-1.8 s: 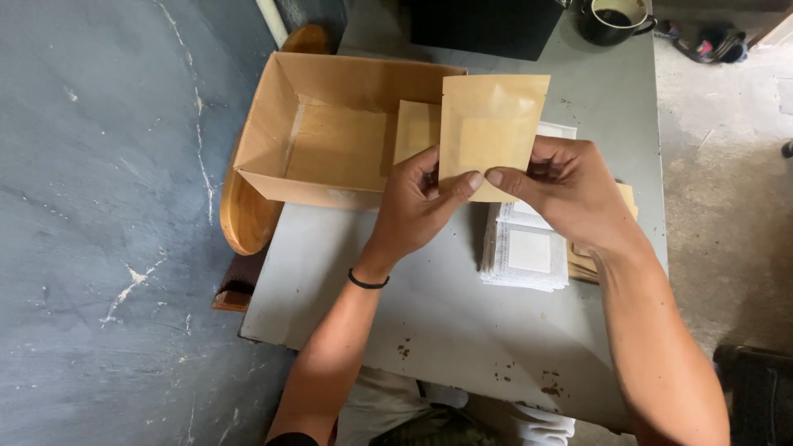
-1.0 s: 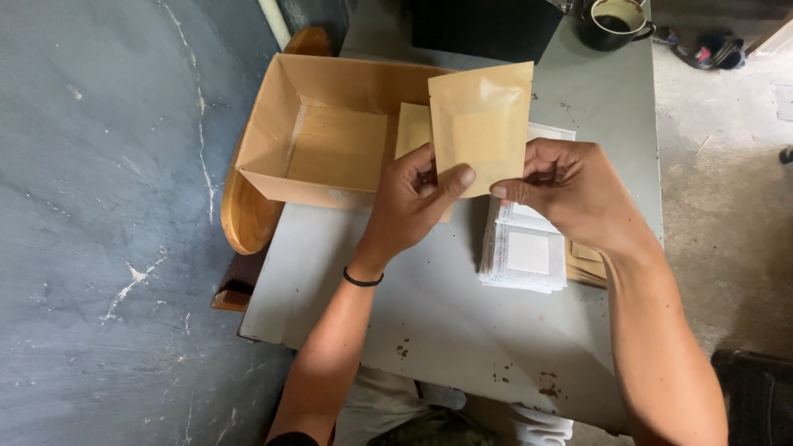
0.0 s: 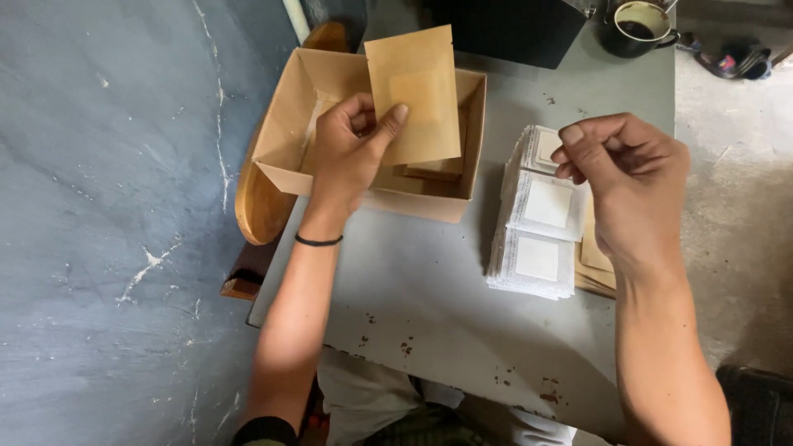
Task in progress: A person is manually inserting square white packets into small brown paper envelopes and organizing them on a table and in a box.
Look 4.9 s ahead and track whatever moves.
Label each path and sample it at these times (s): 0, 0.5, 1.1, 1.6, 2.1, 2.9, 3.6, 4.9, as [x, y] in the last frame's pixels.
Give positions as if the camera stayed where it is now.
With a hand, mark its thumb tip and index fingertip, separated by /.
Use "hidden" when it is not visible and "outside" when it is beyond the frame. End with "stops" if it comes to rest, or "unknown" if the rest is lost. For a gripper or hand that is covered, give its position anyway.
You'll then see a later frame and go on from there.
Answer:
small brown paper envelope: [415, 97] [435, 129] [439, 136] [442, 137] [442, 137] [443, 137] [442, 136] [439, 123]
left hand: [406, 108]/[401, 112] [424, 135]/[398, 131] [431, 141]/[413, 148] [431, 135]/[425, 138] [426, 137]/[425, 124] [421, 188]/[426, 100] [418, 182]/[428, 103] [505, 188]/[510, 179]
right hand: [566, 131]/[565, 140] [619, 99]/[619, 110] [633, 94]/[632, 108] [646, 94]/[644, 107] [641, 95]/[643, 108] [644, 97]/[647, 107] [651, 96]/[653, 110] [606, 224]/[613, 189]

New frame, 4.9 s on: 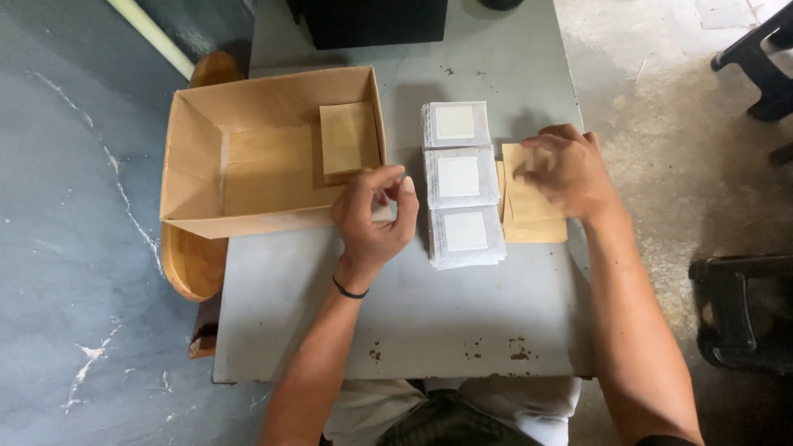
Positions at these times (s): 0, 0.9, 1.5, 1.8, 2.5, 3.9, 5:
small brown paper envelope: [530, 188] [538, 170] [453, 132] [410, 97] [412, 95] [402, 105] [403, 104]
left hand: [403, 179]/[402, 170] [389, 172]/[386, 161] [443, 133]/[404, 144] [394, 101]/[382, 121] [421, 110]/[413, 117] [405, 125]/[380, 140] [366, 134]/[352, 106]
right hand: [523, 178]/[521, 143] [554, 131]/[551, 130] [468, 66]/[476, 76] [422, 137]/[425, 108] [433, 102]/[420, 103] [441, 123]/[434, 124] [439, 96]/[434, 99]

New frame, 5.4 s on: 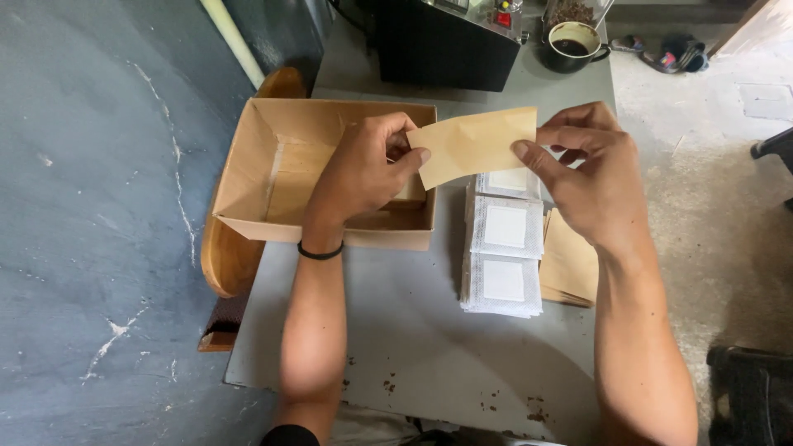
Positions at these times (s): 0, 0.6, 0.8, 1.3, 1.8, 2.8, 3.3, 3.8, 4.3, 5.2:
small brown paper envelope: [473, 145] [473, 147] [474, 143] [474, 139] [458, 131] [440, 126] [446, 128] [435, 129] [436, 136] [433, 136]
left hand: [425, 152]/[417, 161] [423, 157]/[416, 164] [426, 155]/[419, 162] [421, 134]/[409, 147] [407, 123]/[413, 121] [443, 107]/[473, 96] [443, 110]/[484, 108] [436, 111]/[462, 104] [437, 116]/[443, 116] [434, 114]/[440, 118]
right hand: [515, 149]/[519, 140] [518, 146]/[520, 149] [520, 146]/[526, 151] [519, 148]/[535, 162] [503, 177]/[502, 148] [451, 225]/[444, 179] [443, 223]/[445, 176] [500, 176]/[480, 176] [531, 165]/[521, 154] [499, 183]/[517, 146]

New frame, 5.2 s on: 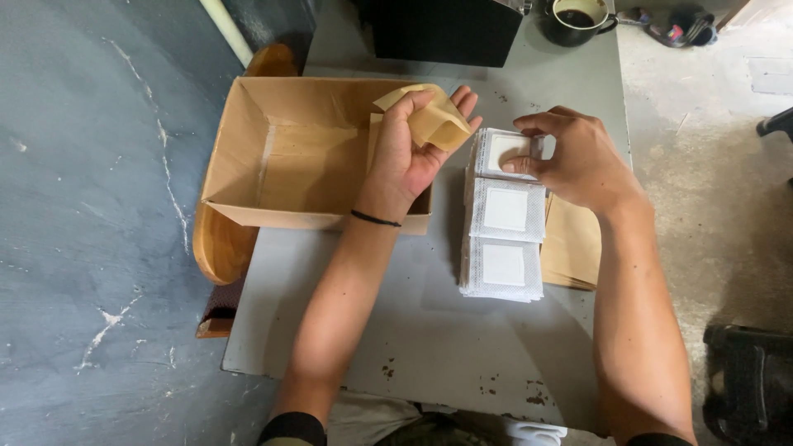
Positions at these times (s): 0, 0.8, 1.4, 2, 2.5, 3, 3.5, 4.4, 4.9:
small brown paper envelope: [430, 115] [426, 112] [413, 90] [430, 83] [439, 85] [433, 73] [429, 68] [431, 61] [430, 60]
square white packet: [508, 154] [514, 134] [465, 149] [470, 157] [479, 162] [471, 159] [469, 154] [473, 148] [468, 145]
left hand: [431, 92]/[437, 96] [424, 89]/[434, 91] [406, 66]/[451, 52] [432, 66]/[476, 45] [438, 67]/[484, 48] [437, 72]/[484, 49] [440, 74]/[463, 29] [466, 66]/[480, 40] [470, 63]/[488, 47]
right hand: [499, 164]/[518, 125] [501, 131]/[515, 117] [479, 126]/[492, 132] [478, 119]/[478, 145] [479, 124]/[469, 149] [468, 142]/[467, 147] [465, 148]/[474, 134] [452, 136]/[463, 123] [448, 133]/[463, 121]

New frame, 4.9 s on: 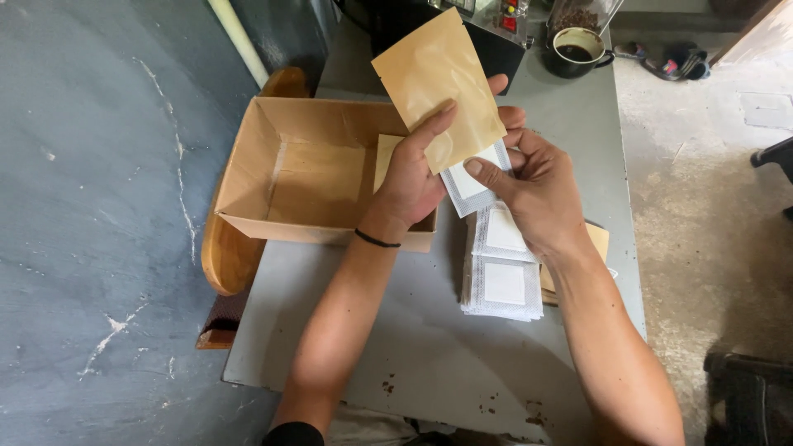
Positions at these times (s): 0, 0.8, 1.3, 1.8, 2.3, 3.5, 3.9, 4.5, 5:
small brown paper envelope: [439, 90] [449, 87] [437, 98] [416, 84] [435, 82] [470, 68] [457, 76] [462, 96] [470, 119]
square white packet: [475, 171] [480, 171] [473, 162] [465, 151] [473, 165] [523, 129] [510, 139] [530, 136] [543, 138]
left hand: [476, 95]/[493, 81] [500, 113]/[510, 98] [483, 109]/[501, 108] [439, 96]/[476, 81] [465, 109]/[519, 107] [459, 102]/[472, 106] [443, 86]/[457, 85] [424, 91]/[423, 84] [440, 116]/[446, 98]
right hand: [454, 157]/[468, 147] [468, 153]/[478, 147] [483, 156]/[484, 145] [475, 175]/[463, 155] [495, 177]/[479, 158] [517, 122]/[515, 127] [499, 133]/[504, 138] [520, 142]/[519, 131] [530, 140]/[532, 126]

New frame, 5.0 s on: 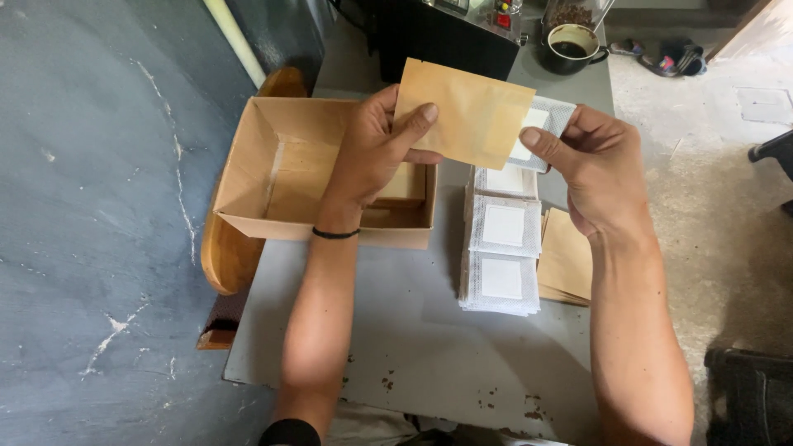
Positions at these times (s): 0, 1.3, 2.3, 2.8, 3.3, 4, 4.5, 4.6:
small brown paper envelope: [463, 114] [467, 113] [467, 113] [469, 111] [458, 122] [415, 108] [416, 106] [426, 111]
square white packet: [535, 131] [535, 126] [526, 124] [531, 111] [466, 134] [430, 147] [437, 152] [449, 154]
left hand: [433, 111]/[440, 94] [443, 106]/[442, 103] [452, 112]/[445, 107] [465, 117]/[449, 103] [433, 85]/[438, 100] [411, 89]/[454, 89] [426, 88]/[468, 108] [436, 87]/[465, 94]
right hand: [522, 134]/[525, 120] [529, 130]/[532, 130] [516, 131]/[525, 116] [502, 131]/[526, 109] [471, 143]/[474, 138] [444, 173]/[433, 157] [447, 159]/[456, 158] [452, 161]/[462, 147]

